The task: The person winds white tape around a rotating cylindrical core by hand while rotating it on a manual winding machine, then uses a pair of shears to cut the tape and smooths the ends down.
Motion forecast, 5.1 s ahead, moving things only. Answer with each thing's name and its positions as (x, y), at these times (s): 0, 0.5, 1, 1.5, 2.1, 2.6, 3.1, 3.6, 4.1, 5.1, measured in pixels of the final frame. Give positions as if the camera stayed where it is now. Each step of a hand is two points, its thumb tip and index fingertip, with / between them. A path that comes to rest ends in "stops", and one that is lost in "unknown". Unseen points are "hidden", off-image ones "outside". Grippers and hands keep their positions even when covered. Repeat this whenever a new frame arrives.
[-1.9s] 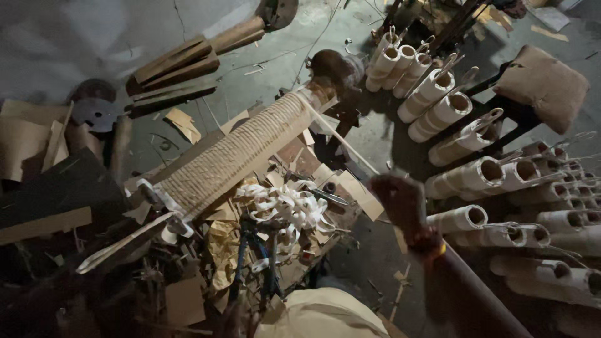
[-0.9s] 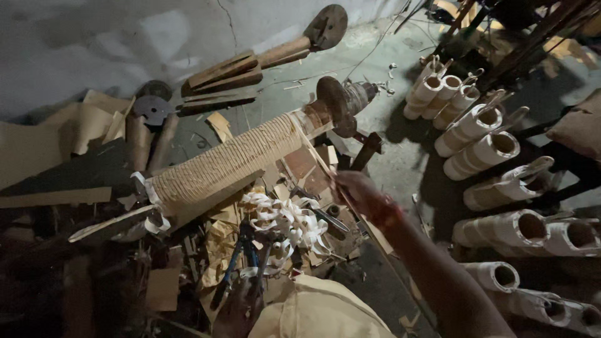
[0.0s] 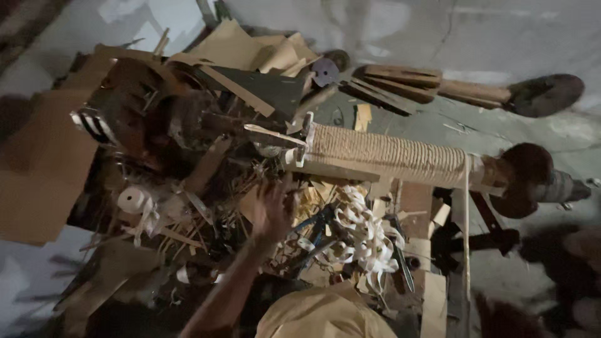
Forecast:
left hand: (294, 198)/(290, 174) (295, 152)/(294, 128) (304, 151)/(301, 130) (307, 148)/(303, 128) (310, 147)/(302, 130) (317, 148)/(309, 131) (320, 151)/(314, 134) (324, 151)/(321, 135) (331, 149)/(326, 133) (340, 148)/(333, 125)
right hand: (495, 274)/(494, 270) (560, 174)/(555, 172) (560, 148)/(555, 149) (554, 151)/(549, 152) (559, 157)/(553, 160) (563, 155)/(557, 159) (571, 156)/(563, 162) (569, 156)/(564, 159) (568, 160)/(561, 164) (558, 168)/(552, 174)

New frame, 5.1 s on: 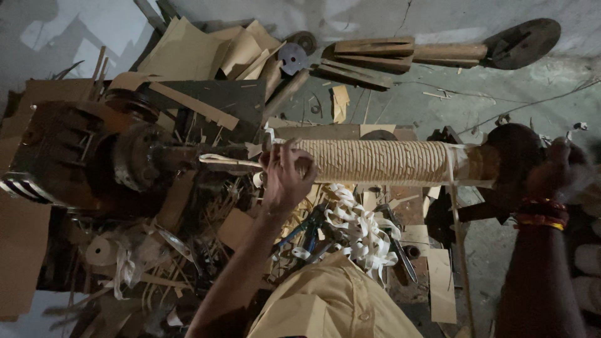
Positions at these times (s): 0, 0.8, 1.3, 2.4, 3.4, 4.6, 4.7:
left hand: (313, 163)/(299, 142) (320, 161)/(311, 138) (326, 162)/(316, 143) (337, 162)/(334, 142) (349, 160)/(342, 133) (361, 152)/(357, 129) (365, 155)/(360, 131)

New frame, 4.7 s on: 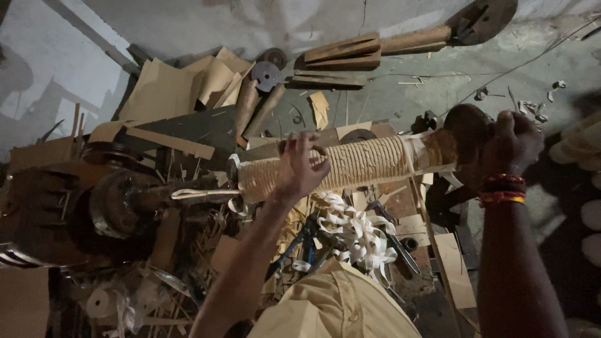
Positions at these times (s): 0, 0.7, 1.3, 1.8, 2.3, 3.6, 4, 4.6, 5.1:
left hand: (327, 160)/(317, 138) (334, 159)/(325, 135) (340, 155)/(330, 133) (345, 153)/(335, 134) (346, 154)/(342, 133) (364, 150)/(357, 130) (368, 149)/(361, 128) (373, 149)/(366, 127) (378, 147)/(372, 125)

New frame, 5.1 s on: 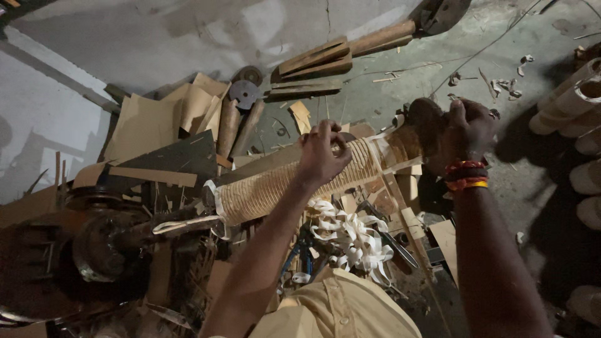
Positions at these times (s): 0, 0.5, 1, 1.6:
left hand: (347, 149)/(337, 129) (353, 149)/(345, 129) (357, 149)/(353, 130) (363, 146)/(364, 126)

